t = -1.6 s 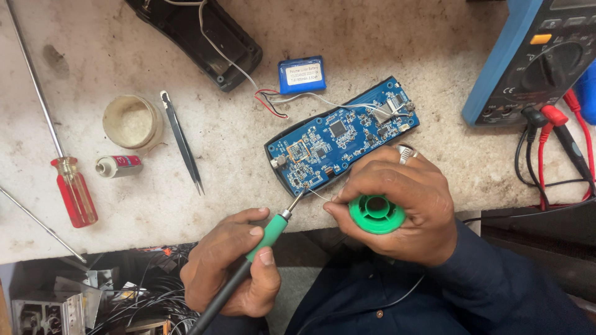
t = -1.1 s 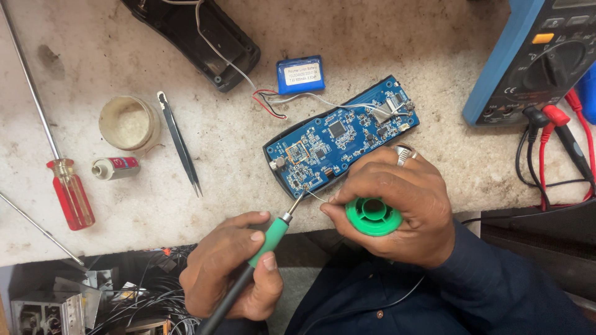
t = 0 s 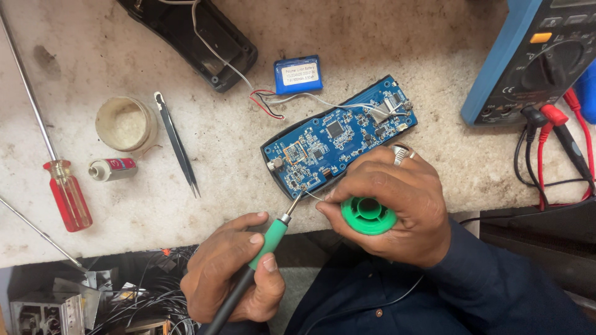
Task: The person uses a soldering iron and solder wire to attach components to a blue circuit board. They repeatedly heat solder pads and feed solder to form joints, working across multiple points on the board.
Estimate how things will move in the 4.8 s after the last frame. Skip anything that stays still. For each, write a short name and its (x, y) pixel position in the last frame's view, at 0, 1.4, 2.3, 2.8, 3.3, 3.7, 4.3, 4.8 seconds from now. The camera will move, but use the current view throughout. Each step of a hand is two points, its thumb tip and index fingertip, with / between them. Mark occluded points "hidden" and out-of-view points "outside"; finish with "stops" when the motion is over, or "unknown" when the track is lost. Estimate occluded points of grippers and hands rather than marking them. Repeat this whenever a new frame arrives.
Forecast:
soldering iron with green grip: (268, 244) (270, 245) (251, 234) (240, 169) (247, 221) (273, 185) (296, 179) (301, 173)
green solder wire spool: (368, 214) (372, 216) (373, 216) (396, 197) (456, 180) (453, 180) (438, 201) (433, 203)
left hand: (269, 249)/(253, 236) (271, 251)/(257, 238) (249, 245)/(241, 220) (268, 191)/(264, 163) (266, 247)/(234, 212) (240, 201)/(250, 175) (268, 162)/(273, 152) (275, 152)/(283, 144)
right hand: (322, 207)/(339, 197) (325, 207)/(343, 198) (328, 208)/(344, 200) (345, 192)/(366, 174) (394, 180)/(420, 158) (400, 194)/(415, 164) (388, 210)/(402, 194) (385, 212)/(398, 194)

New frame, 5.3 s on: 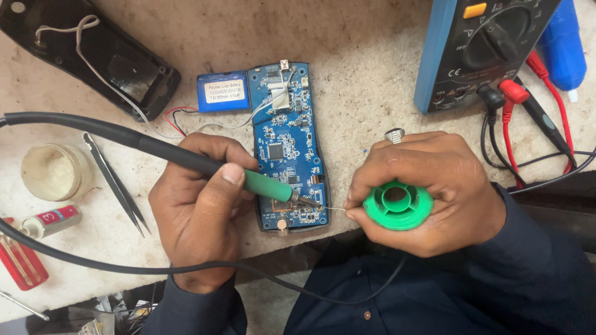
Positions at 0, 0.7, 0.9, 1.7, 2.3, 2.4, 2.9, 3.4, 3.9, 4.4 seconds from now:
soldering iron with green grip: (264, 185) (264, 185) (265, 185) (258, 188) (260, 190) (261, 190) (261, 189) (261, 190) (250, 193) (254, 194)
left hand: (231, 170)/(241, 158) (232, 169)/(244, 159) (232, 169)/(243, 160) (224, 176)/(232, 164) (227, 176)/(237, 164) (226, 176)/(237, 164) (227, 176)/(237, 164) (227, 177)/(237, 165) (209, 187)/(220, 175) (220, 187)/(226, 173)

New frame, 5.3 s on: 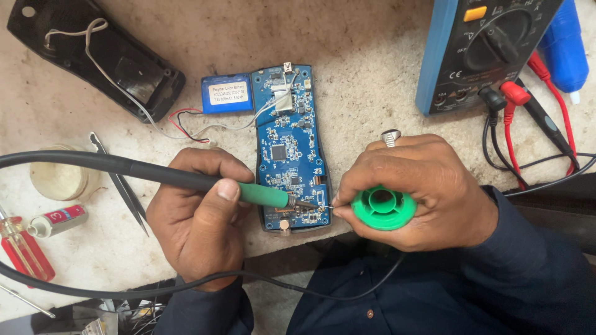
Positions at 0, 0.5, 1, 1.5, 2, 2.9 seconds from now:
soldering iron with green grip: (261, 195) (215, 215) (215, 198) (166, 268) (243, 269) (261, 268)
green solder wire spool: (384, 206) (401, 193) (403, 179) (405, 195) (354, 207) (343, 218)
blue circuit board in black casing: (291, 148) (291, 148) (291, 145) (303, 153) stops
left hand: (228, 185)/(234, 172) (207, 254)/(197, 209) (313, 226)/(255, 189) (241, 290)/(194, 267) (243, 289)/(227, 275) (265, 290)/(252, 279)
right hand: (340, 218)/(346, 201) (348, 203)/(363, 185) (372, 199)/(369, 161) (353, 203)/(366, 170) (311, 208)/(312, 187) (306, 211)/(309, 202)

